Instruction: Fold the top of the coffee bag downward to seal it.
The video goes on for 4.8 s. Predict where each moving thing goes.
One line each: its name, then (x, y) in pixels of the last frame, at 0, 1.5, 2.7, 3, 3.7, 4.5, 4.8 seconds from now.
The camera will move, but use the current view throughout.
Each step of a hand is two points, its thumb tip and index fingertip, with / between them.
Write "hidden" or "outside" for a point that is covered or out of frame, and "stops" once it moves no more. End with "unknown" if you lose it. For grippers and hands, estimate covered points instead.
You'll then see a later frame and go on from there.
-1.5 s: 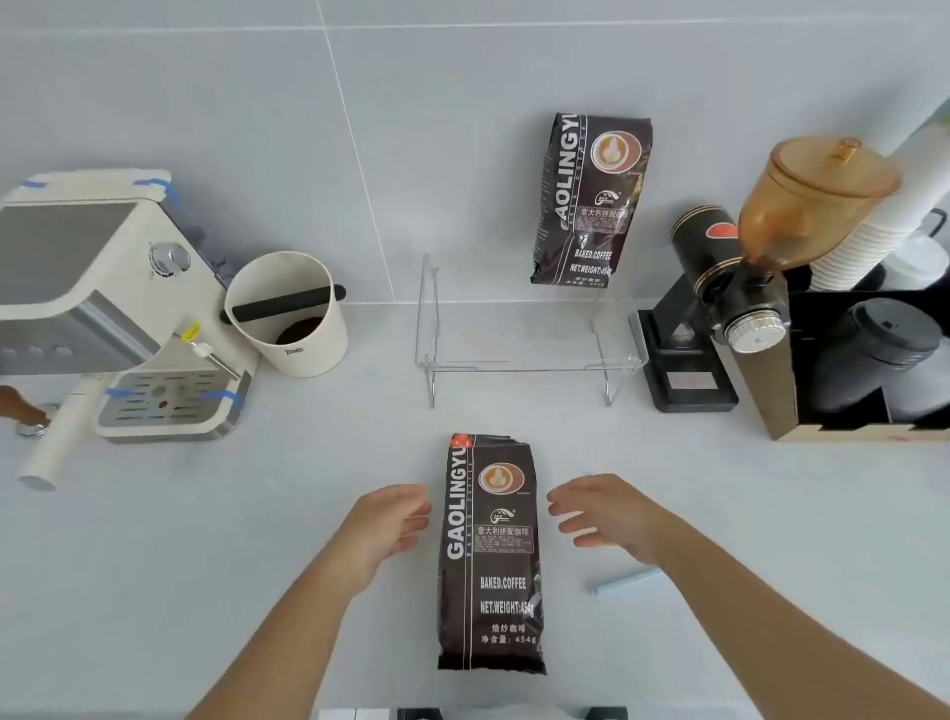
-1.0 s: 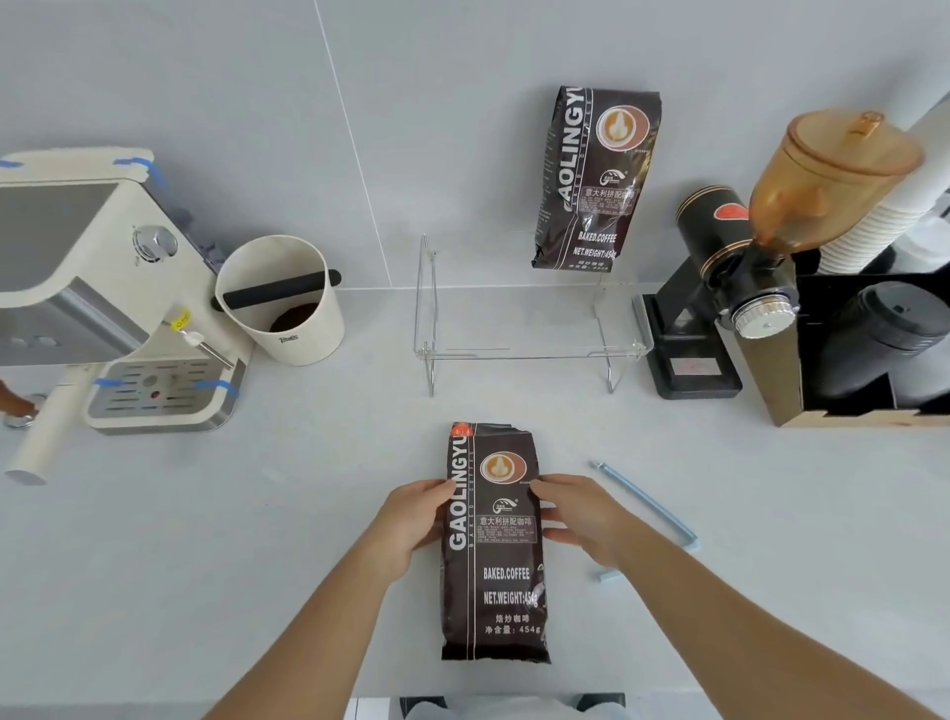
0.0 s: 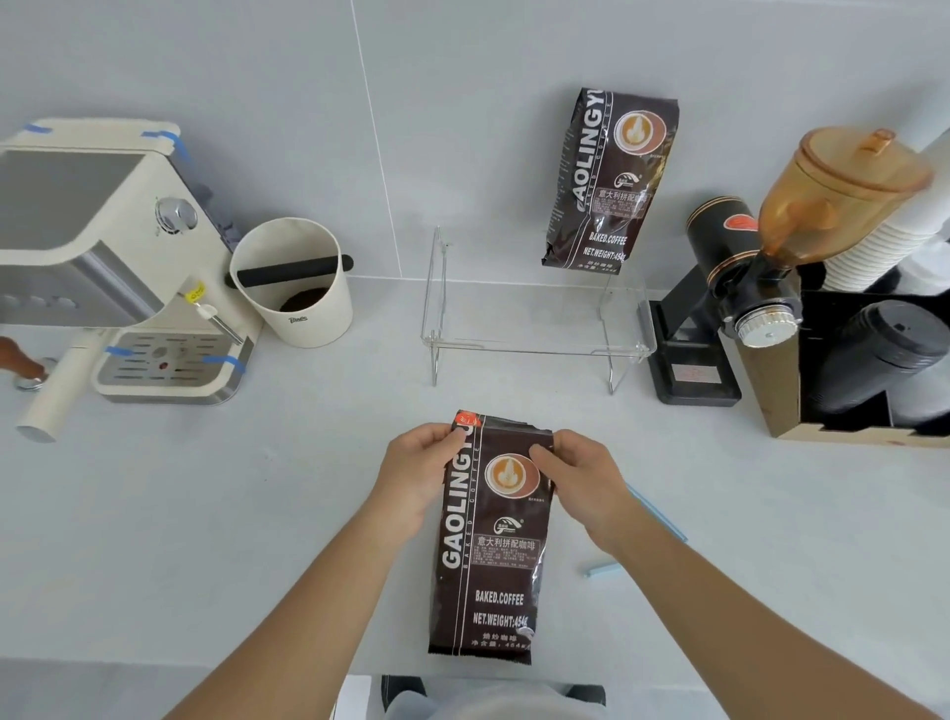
dark brown coffee bag: (491, 537) (525, 474) (526, 496) (528, 494) (526, 499) stops
left hand: (465, 435)/(473, 444) (472, 405)/(489, 416) (484, 433)/(498, 423) (482, 430)/(496, 433) (498, 472)/(513, 430) (504, 482)/(510, 436) (504, 472)/(508, 438)
right hand: (530, 448)/(547, 472) (569, 416)/(560, 432) (549, 438)/(534, 438) (552, 433)/(545, 445) (540, 440)/(527, 441) (553, 472)/(525, 448) (551, 459)/(526, 449)

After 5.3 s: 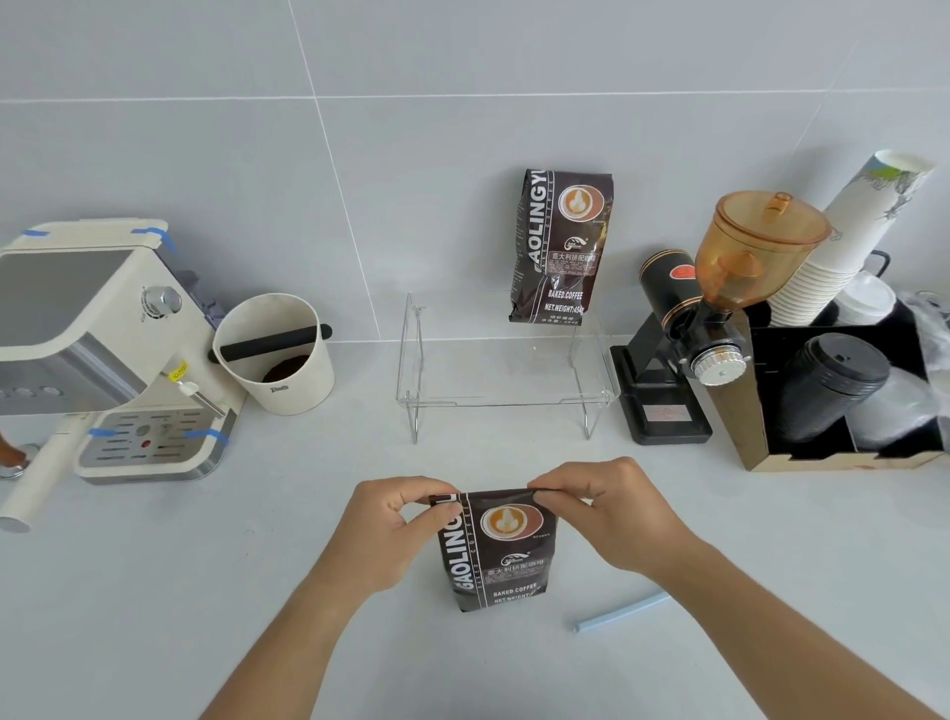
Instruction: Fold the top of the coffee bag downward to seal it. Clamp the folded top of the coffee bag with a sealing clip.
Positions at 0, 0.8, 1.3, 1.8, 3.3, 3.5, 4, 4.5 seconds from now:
light blue sealing clip: (623, 612) (635, 575) (632, 576) (612, 484) (506, 495) (506, 496) (503, 498) (491, 501)
left hand: (452, 507)/(468, 503) (461, 519)/(469, 514) (459, 517)/(469, 506) (460, 508)/(471, 500) (435, 502)/(454, 480) (434, 507)/(446, 490) (436, 502)/(442, 497) (433, 536)/(419, 465)
right hand: (542, 493)/(528, 491) (668, 578)/(666, 588) (662, 572)/(662, 582) (657, 487)/(658, 492) (566, 512)/(557, 490) (568, 514)/(560, 493) (543, 519)/(545, 494) (550, 513)/(547, 501)

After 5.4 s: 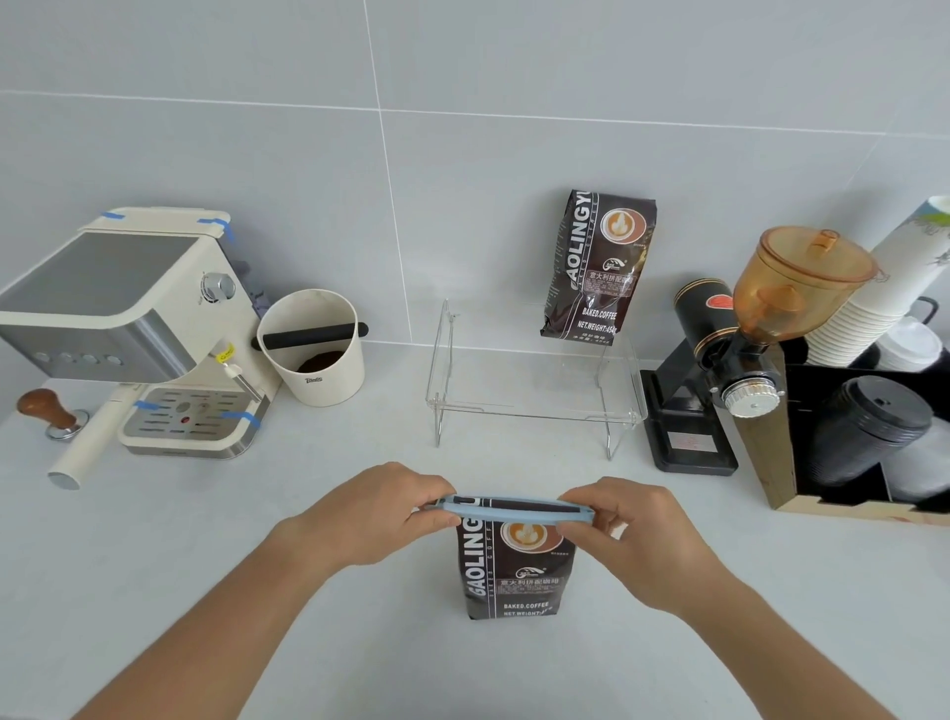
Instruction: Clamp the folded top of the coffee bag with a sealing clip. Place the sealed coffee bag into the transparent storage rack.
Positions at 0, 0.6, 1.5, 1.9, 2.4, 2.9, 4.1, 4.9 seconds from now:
dark brown coffee bag: (515, 560) (516, 559) (514, 557) (513, 547) (511, 430) (511, 275) (496, 258) (497, 247)
light blue sealing clip: (514, 511) (514, 509) (507, 500) (510, 486) (512, 358) (512, 197) (494, 201) (498, 187)
left hand: (456, 510)/(436, 516) (459, 508)/(444, 516) (483, 577)/(465, 517) (481, 566)/(472, 525) (469, 449)/(469, 406) (471, 298)/(476, 256) (473, 257)/(477, 258) (478, 259)/(483, 244)
right hand: (562, 526)/(557, 515) (559, 523)/(561, 516) (556, 569)/(544, 543) (557, 556)/(541, 536) (562, 441)/(543, 427) (562, 289)/(541, 273) (525, 258)/(513, 257) (526, 246)/(512, 233)

